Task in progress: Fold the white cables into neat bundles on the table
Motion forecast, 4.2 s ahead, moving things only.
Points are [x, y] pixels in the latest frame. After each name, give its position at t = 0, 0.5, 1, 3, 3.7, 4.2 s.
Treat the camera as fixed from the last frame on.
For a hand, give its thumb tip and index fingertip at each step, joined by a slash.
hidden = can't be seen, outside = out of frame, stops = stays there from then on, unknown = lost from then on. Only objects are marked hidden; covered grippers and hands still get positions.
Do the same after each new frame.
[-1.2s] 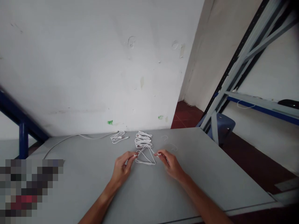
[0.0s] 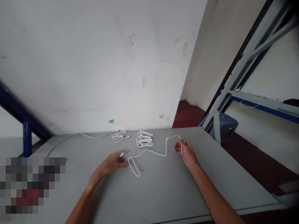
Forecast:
white charging cable: [147, 151] [146, 135] [146, 144] [157, 163] [142, 156] [141, 156]
left hand: [126, 161]/[121, 163] [110, 144]/[109, 149] [121, 144]/[126, 146] [160, 168]/[161, 156] [141, 145]/[146, 150] [141, 145]/[147, 151]
right hand: [178, 140]/[179, 144] [188, 140]/[186, 141] [172, 141]/[171, 144] [153, 159]/[152, 160] [150, 164]/[148, 153] [152, 156]/[154, 161]

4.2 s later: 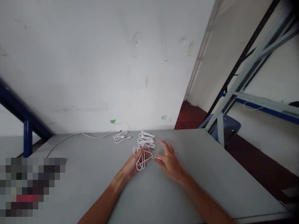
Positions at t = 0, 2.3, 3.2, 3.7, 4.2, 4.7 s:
white charging cable: [143, 158] [145, 158] [148, 162] [147, 155] [149, 159] [149, 159]
left hand: [143, 147]/[149, 153] [146, 150]/[149, 152] [145, 150]/[153, 154] [148, 152]/[153, 150] [155, 158]/[154, 157] [150, 154]/[149, 156]
right hand: [155, 159]/[157, 164] [150, 168]/[148, 155] [152, 159]/[146, 156] [149, 162]/[145, 155] [149, 164]/[149, 154] [149, 160]/[148, 158]

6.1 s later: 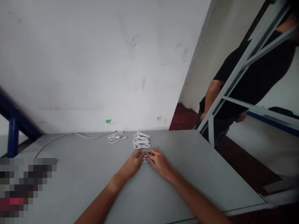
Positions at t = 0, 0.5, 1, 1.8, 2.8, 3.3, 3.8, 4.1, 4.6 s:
white charging cable: [145, 158] [147, 158] [148, 157] [147, 157] [145, 150] [144, 151] [144, 151] [139, 148] [139, 147]
thin white twist tie: [164, 138] hidden hidden [157, 149] [147, 152] [146, 153] [147, 153] [146, 149] [144, 149]
left hand: [145, 160]/[148, 155] [145, 162]/[146, 157] [145, 162]/[144, 161] [143, 161]/[143, 161] [144, 154]/[146, 150] [142, 152]/[144, 149] [142, 151]/[143, 148] [139, 148]/[140, 146] [139, 148]/[140, 149]
right hand: [147, 157]/[144, 155] [164, 138]/[165, 139] [164, 147]/[160, 144] [159, 151]/[157, 153] [146, 152]/[146, 154] [146, 152]/[147, 153] [149, 152]/[147, 154] stops

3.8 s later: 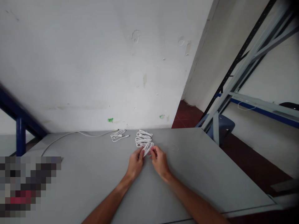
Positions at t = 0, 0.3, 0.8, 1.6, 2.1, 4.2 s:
white charging cable: [147, 149] [142, 146] [141, 146] [140, 148] [143, 148] [149, 149]

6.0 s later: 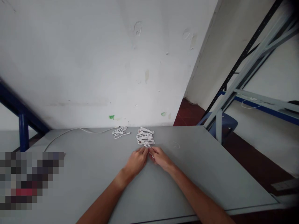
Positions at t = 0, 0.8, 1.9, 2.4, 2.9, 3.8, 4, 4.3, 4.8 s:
left hand: [145, 155]/[149, 156] [147, 150]/[145, 155] [147, 150]/[144, 155] [145, 155]/[148, 154] [144, 156]/[148, 155] [145, 157]/[148, 155] [145, 152]/[147, 156] [146, 148]/[145, 152] [144, 155]/[147, 157]
right hand: [146, 149]/[150, 155] [147, 152]/[144, 148] [149, 151]/[146, 151] [151, 152]/[148, 153] [151, 153]/[147, 155] [151, 154]/[145, 154] [150, 152]/[145, 148] [149, 150]/[144, 144] [150, 151]/[145, 149]

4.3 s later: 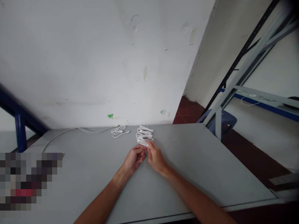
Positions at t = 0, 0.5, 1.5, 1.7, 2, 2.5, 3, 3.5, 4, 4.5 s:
white charging cable: [144, 143] [147, 145] [146, 143] [147, 142] [147, 144] [147, 150] [146, 145] stops
left hand: [146, 147]/[145, 151] [144, 153]/[147, 155] [148, 147]/[146, 153] [147, 148]/[146, 154] [147, 149]/[146, 156] [148, 152]/[147, 148] [143, 148]/[142, 143] [138, 163]/[134, 147] [137, 163]/[134, 147] [125, 135]/[122, 130]

